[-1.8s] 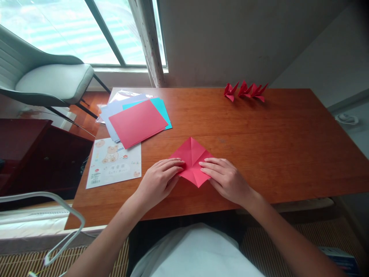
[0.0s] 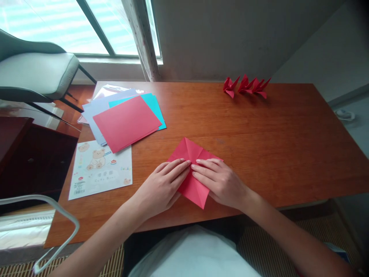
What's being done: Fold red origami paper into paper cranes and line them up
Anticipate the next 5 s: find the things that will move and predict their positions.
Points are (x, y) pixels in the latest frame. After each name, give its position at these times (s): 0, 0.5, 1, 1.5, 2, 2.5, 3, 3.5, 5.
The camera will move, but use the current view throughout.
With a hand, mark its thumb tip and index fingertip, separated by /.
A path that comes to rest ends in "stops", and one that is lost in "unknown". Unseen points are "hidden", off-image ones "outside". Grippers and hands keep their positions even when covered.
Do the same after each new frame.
creased red origami paper square: (193, 171) (192, 165) (187, 161) (190, 161) (193, 164) (190, 155) (194, 168) (194, 166) (194, 170)
left hand: (181, 186)/(194, 171) (181, 173)/(179, 179) (197, 185)/(199, 163) (206, 188)/(200, 159) (207, 189)/(202, 162) (184, 162)/(172, 137) (192, 159)/(185, 166) (194, 149)/(191, 154) (195, 153)/(192, 160)
right hand: (205, 182)/(191, 177) (202, 167)/(200, 161) (200, 161)/(196, 150) (198, 147)/(193, 134) (194, 147)/(190, 146) (193, 139)/(195, 140) (194, 148)/(191, 146) (195, 148)/(196, 152) (194, 151)/(195, 154)

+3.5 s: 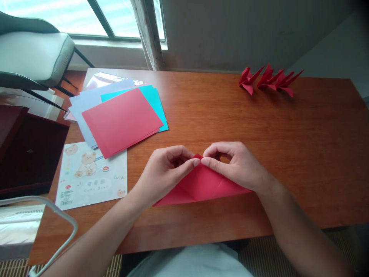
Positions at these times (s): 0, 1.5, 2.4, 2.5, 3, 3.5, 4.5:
creased red origami paper square: (202, 184) (201, 191) (204, 198) (204, 198) (205, 195) (203, 194) (205, 189)
left hand: (203, 163)/(198, 166) (204, 168)/(199, 176) (208, 176)/(201, 176) (208, 175)/(201, 175) (209, 171)/(203, 176) (204, 168)/(203, 171) (203, 170)/(201, 174)
right hand: (203, 161)/(204, 165) (203, 164)/(204, 169) (205, 169)/(206, 171) (205, 168)/(206, 170) (205, 168)/(205, 171) (205, 169)/(207, 173) (208, 166)/(207, 167)

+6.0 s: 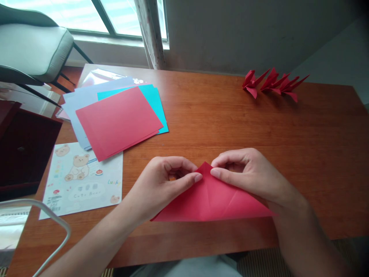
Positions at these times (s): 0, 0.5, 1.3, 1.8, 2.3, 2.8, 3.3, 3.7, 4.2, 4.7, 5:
creased red origami paper square: (208, 199) (208, 199) (206, 200) (207, 199) (213, 178) (209, 174) (208, 198) (202, 183) (199, 178) stops
left hand: (203, 177)/(201, 180) (203, 177)/(200, 181) (202, 179)/(198, 183) (201, 177)/(197, 180) (196, 182)/(207, 184) (192, 189)/(207, 193) (200, 174)/(194, 181) (193, 166)/(191, 171) (189, 162)/(187, 162) (195, 164)/(197, 165) (198, 178)/(199, 163)
right hand: (211, 173)/(209, 174) (211, 173)/(209, 175) (210, 174)/(208, 175) (213, 176)/(211, 178) (224, 181)/(217, 179) (229, 183)/(220, 189) (212, 175)/(210, 177) (205, 165)/(204, 168) (202, 161)/(205, 165) (201, 162)/(200, 163) (201, 176)/(202, 164)

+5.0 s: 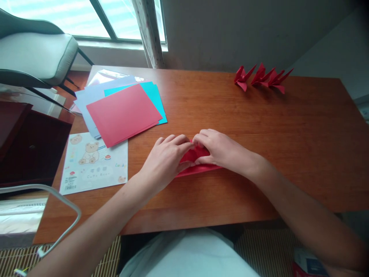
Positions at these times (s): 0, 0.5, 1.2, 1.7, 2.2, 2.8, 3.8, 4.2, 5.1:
creased red origami paper square: (194, 160) (195, 160) (198, 161) (200, 160) (202, 160) (197, 164) (190, 163) (190, 163) (193, 161)
left hand: (193, 161)/(194, 149) (196, 167)/(194, 150) (200, 170)/(193, 152) (197, 171)/(194, 151) (197, 169)/(192, 152) (202, 171)/(192, 153) (171, 177)/(179, 156) (161, 182)/(168, 159) (188, 174)/(197, 160)
right hand: (196, 161)/(197, 150) (197, 168)/(198, 151) (198, 171)/(197, 150) (208, 170)/(201, 150) (237, 162)/(234, 145) (201, 173)/(206, 163) (201, 173)/(205, 162) (203, 174)/(206, 164) (198, 152)/(196, 146)

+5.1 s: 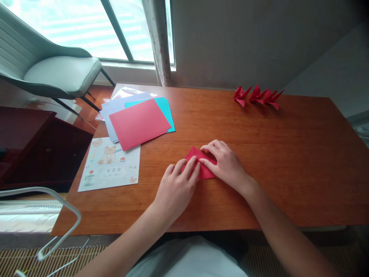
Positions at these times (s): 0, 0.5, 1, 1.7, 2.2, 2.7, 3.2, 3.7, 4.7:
creased red origami paper square: (197, 166) (193, 167) (197, 168) (197, 168) (198, 168) (198, 169) (197, 168) (197, 165) (194, 179)
left hand: (193, 178)/(201, 165) (203, 193)/(202, 173) (203, 194)/(202, 174) (203, 193)/(203, 174) (203, 194)/(204, 174) (203, 194)/(203, 174) (203, 193)/(203, 174) (194, 184)/(199, 172) (185, 190)/(185, 187)
right hand: (202, 158)/(201, 152) (199, 154)/(194, 143) (200, 153)/(197, 149) (198, 151)/(197, 154) (198, 151)/(197, 154) (198, 151)/(198, 154) (199, 150)/(197, 149) (206, 152)/(201, 148) (200, 186)/(195, 184)

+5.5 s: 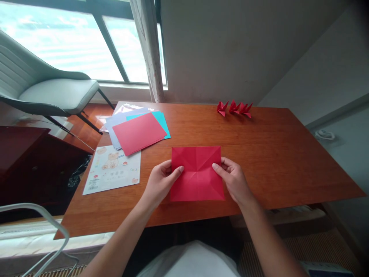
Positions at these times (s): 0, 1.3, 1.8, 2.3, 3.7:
creased red origami paper square: (197, 173) (200, 178) (200, 177) (201, 175) (198, 180)
left hand: (185, 168)/(186, 165) (192, 172)/(195, 160) (191, 171)/(193, 166) (191, 170)/(195, 158) (194, 172)/(192, 154)
right hand: (213, 164)/(211, 164) (216, 170)/(215, 167) (214, 165)/(214, 166) (214, 165)/(209, 159) (208, 178)/(198, 174)

